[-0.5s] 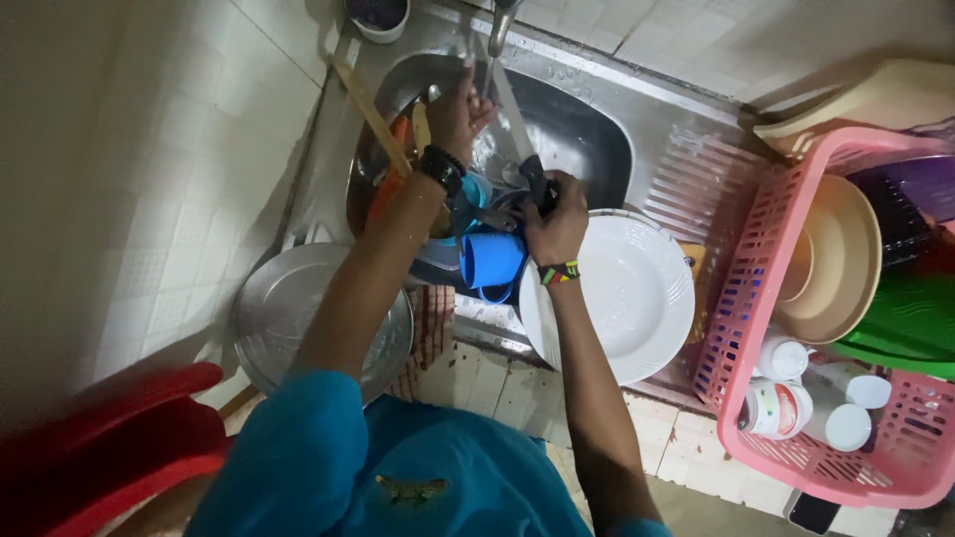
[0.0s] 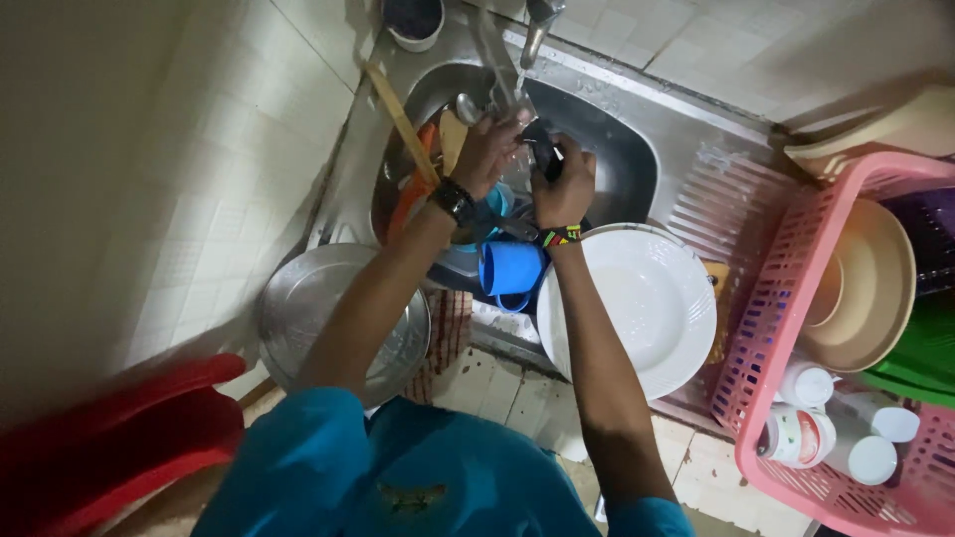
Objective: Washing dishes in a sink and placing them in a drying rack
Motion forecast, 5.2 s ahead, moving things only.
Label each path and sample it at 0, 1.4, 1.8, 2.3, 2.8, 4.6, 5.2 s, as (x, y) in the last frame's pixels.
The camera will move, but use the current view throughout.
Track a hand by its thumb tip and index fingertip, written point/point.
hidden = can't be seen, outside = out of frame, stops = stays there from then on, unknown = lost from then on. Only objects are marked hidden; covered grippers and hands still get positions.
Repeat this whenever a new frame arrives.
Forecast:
black-handled kitchen knife: (515, 101) (462, 61) (482, 67) (437, 92) (407, 92) hidden (912, 440)
left hand: (512, 111)/(513, 111) (492, 108)/(492, 103) (511, 92)/(505, 106) (484, 108)/(493, 81) (463, 96)/(467, 88) (471, 224)/(463, 215) (496, 169)/(486, 169)
right hand: (538, 172)/(556, 140) (503, 110)/(513, 80) (540, 109)/(555, 86) (524, 100)/(530, 63) (509, 105)/(515, 81) unknown

